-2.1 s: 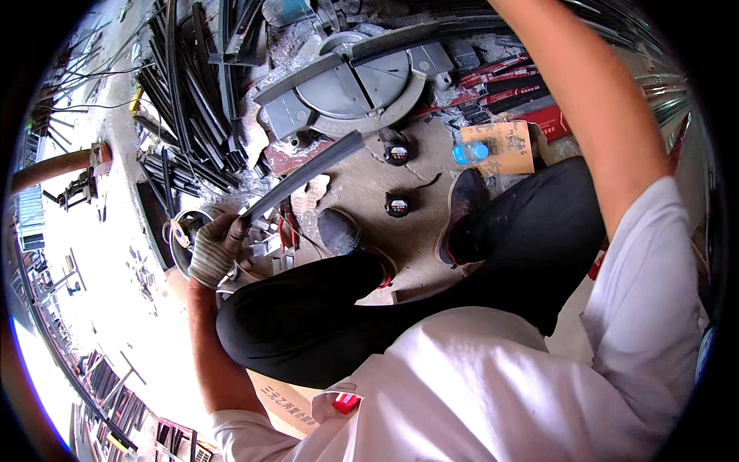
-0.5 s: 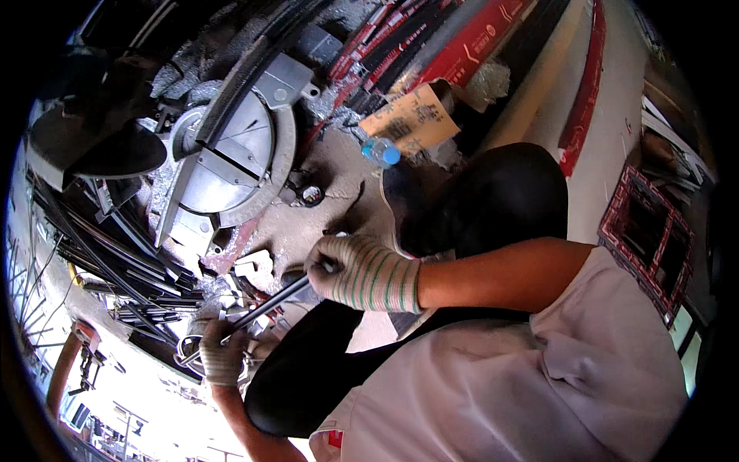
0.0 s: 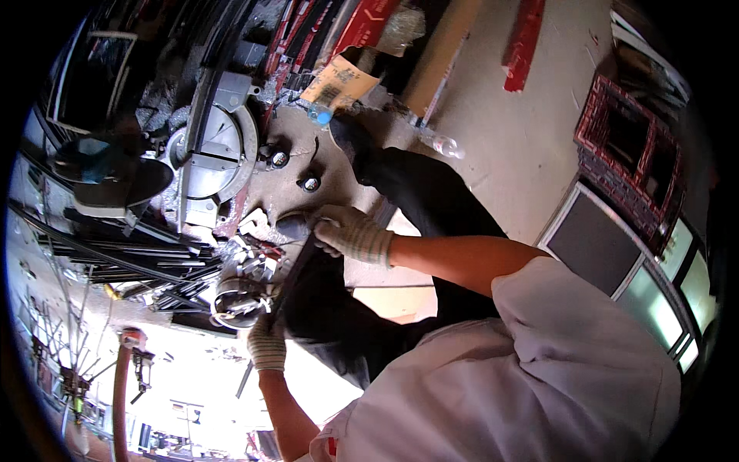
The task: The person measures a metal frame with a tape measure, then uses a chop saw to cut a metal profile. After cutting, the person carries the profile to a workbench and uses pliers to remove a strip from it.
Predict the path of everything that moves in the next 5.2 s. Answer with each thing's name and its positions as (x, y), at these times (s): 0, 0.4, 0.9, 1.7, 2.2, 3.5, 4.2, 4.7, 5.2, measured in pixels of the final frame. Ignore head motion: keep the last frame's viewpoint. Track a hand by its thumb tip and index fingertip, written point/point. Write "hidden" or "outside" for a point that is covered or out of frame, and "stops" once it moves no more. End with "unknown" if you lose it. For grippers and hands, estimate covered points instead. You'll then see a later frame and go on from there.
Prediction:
long black metal profile: (283, 297) (341, 372) (393, 446) (607, 446) (666, 316) hidden hidden hidden hidden
left hand: (278, 320)/(275, 317) (325, 382)/(313, 381) (337, 442)/(315, 432) outside (667, 323)/(670, 306) unknown
right hand: (315, 228)/(311, 234) (439, 259)/(420, 271) (560, 365)/(522, 371) (634, 407)/(632, 396) (647, 330)/(645, 318) (697, 168)/(695, 162) unknown

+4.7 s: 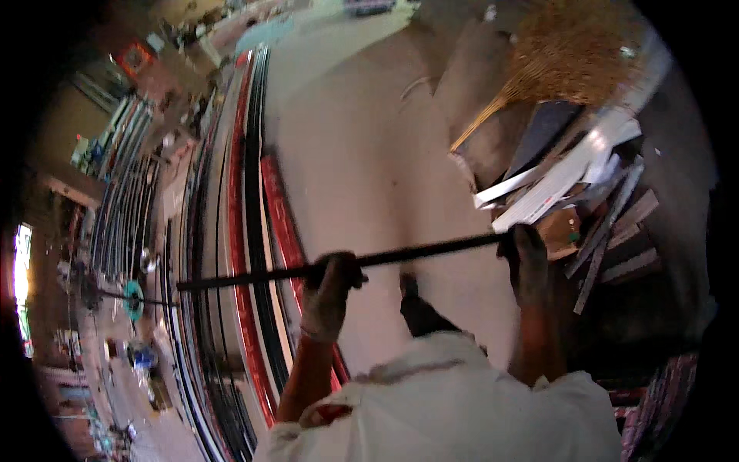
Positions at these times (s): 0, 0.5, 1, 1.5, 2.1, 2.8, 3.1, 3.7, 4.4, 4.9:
long black metal profile: (352, 262) (273, 102) (284, 38) (287, 9) outside outside outside outside outside outside
left hand: (334, 260)/(350, 258) (245, 117)/(257, 112) (273, 38)/(280, 38) (272, 17)/(275, 18) outside outside outside outside outside outside
right hand: (520, 231)/(511, 232) (367, 48)/(367, 58) (359, 16)/(359, 23) outside outside outside outside outside outside outside

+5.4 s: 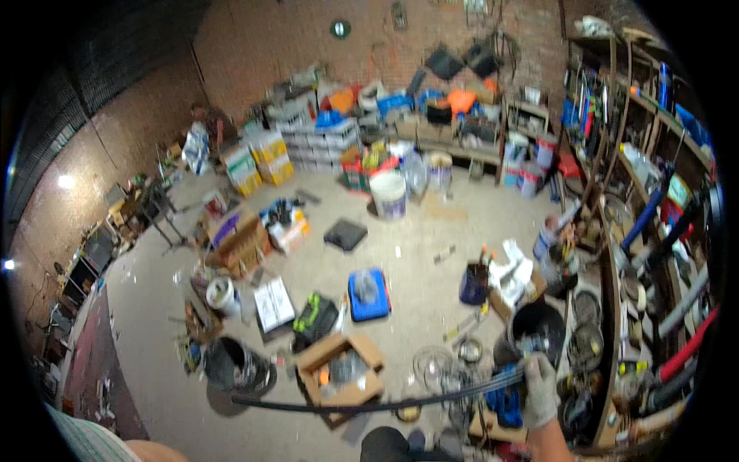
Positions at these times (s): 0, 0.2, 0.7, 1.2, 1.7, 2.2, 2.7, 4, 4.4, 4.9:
long black metal profile: (381, 407) (398, 332) (415, 224) (422, 149) (446, 125) (455, 115) (439, 105) (451, 138) (453, 140) (442, 130)
thin black sealing strip: hidden hidden hidden (417, 138) (417, 138) (417, 138) (417, 138) (418, 142) (418, 140) (433, 119)
cardboard spool of black strip: (439, 112) (439, 112) (439, 112) (439, 112) (439, 112) (439, 112) (439, 112) (439, 112) (467, 134) (454, 137)
left hand: (352, 416)/(344, 381) (392, 265)/(382, 249) (407, 123)/(404, 117) (411, 65)/(409, 61) (437, 125)/(441, 136) (445, 113)/(449, 116) (433, 102)/(437, 108) (448, 135)/(449, 139) (450, 139)/(452, 142) (441, 130)/(444, 133)
right hand: (529, 359)/(522, 370) (526, 338)/(525, 330) (507, 213)/(502, 223) (499, 147)/(495, 154) (503, 131)/(500, 139) (503, 121)/(499, 126) (478, 104)/(477, 109) (420, 148)/(424, 151) (415, 139)/(419, 147) (436, 129)/(440, 132)

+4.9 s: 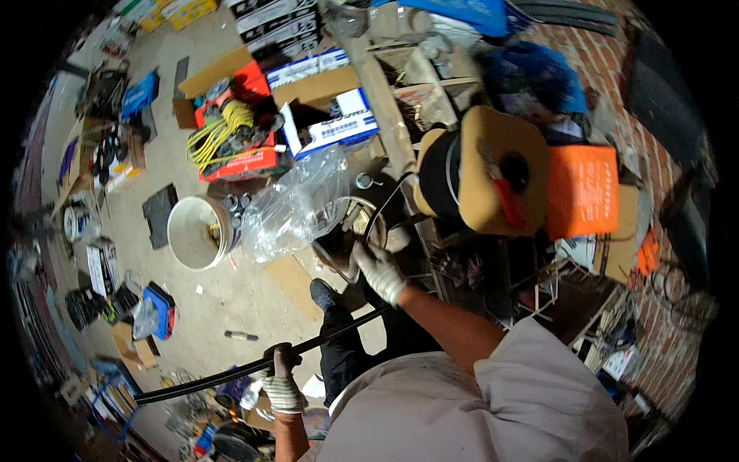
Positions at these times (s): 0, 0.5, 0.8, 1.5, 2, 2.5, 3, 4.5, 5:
long black metal profile: (266, 363) (218, 362) (227, 378) (299, 425) (292, 442) (231, 446) (202, 443) (222, 389) (256, 368)
thin black sealing strip: (371, 225) (433, 400) (554, 381) (647, 76) outside outside outside outside hidden
cardboard spool of black strip: (491, 171) (490, 170) (491, 170) (534, 207) (504, 203) stops
left hand: (277, 350)/(287, 347) (252, 355)/(262, 360) (252, 368)/(264, 370) (318, 410)/(326, 402) (313, 441)/(327, 411) (255, 445)/(267, 417) (253, 434)/(269, 425) (319, 419)/(301, 393) (317, 405)/(309, 386)
right hand: (354, 248)/(355, 263) (477, 343)/(458, 349) (614, 346)/(604, 336) unknown

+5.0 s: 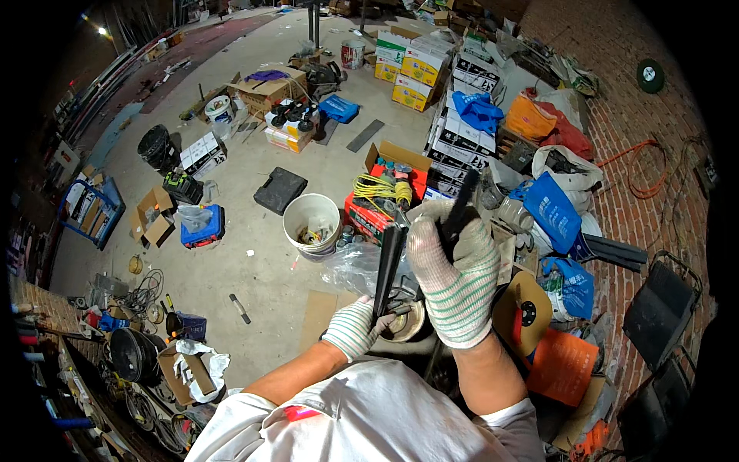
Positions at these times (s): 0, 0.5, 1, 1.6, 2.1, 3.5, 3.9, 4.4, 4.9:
long black metal profile: (386, 271) (391, 273) (337, 244) (328, 249) (321, 262) (338, 251) (339, 255) (340, 255) (331, 244)
thin black sealing strip: (460, 206) (467, 226) (460, 244) (462, 292) (460, 314) (443, 297) (424, 307) (425, 305) (446, 307)
left hand: (391, 317)/(385, 312) (391, 319)/(384, 313) (390, 300)/(394, 306) (347, 251)/(368, 275) (284, 216)/(311, 243) (349, 252)/(349, 241) (330, 231)/(346, 243) (329, 232)/(349, 246) (335, 234)/(355, 251)
right hand: (412, 228)/(411, 217) (418, 222)/(433, 213) (443, 251)/(445, 256) (463, 301)/(453, 297) (458, 328)/(456, 325) (437, 313)/(427, 308) (426, 322)/(424, 320) (424, 321)/(425, 312) (423, 316)/(430, 311)

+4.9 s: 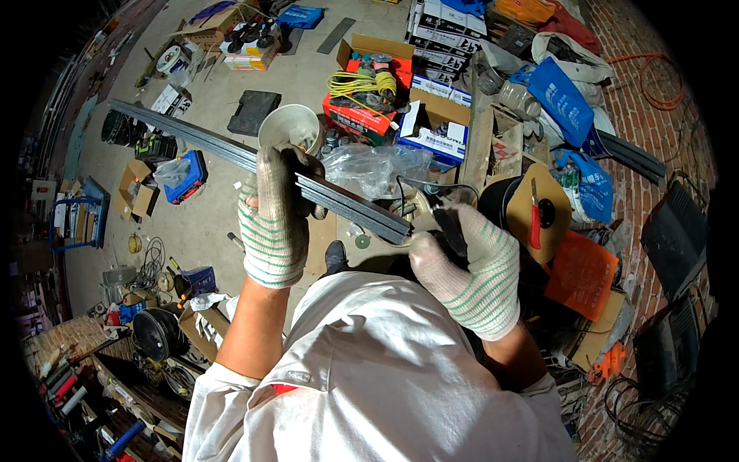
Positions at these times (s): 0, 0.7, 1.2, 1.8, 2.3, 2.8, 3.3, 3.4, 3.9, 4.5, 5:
long black metal profile: (266, 165) (265, 207) (267, 204) (273, 200) (274, 200) (275, 202) (273, 204) (273, 204) (273, 205) (270, 206) (267, 206)
thin black sealing strip: (448, 228) (461, 192) (458, 188) (443, 219) (437, 232) (439, 238) (436, 244) (436, 247) (439, 253) (439, 261) (430, 259)
left hand: (263, 151)/(305, 164) (261, 199)/(298, 176) (269, 191)/(304, 181) (266, 187)/(302, 179) (267, 185)/(304, 181) (268, 187)/(305, 183) (269, 190)/(305, 186) (269, 188)/(305, 186) (272, 192)/(310, 188) (276, 198)/(310, 192) (286, 202)/(321, 199)
right hand: (413, 245)/(425, 234) (420, 215)/(426, 210) (445, 210)/(435, 199) (451, 233)/(451, 224) (447, 243)/(447, 231) (450, 247)/(452, 234) (448, 252)/(449, 238) (448, 251)/(449, 238) (454, 256)/(453, 251) (455, 262)/(453, 259) (446, 259)/(450, 258)

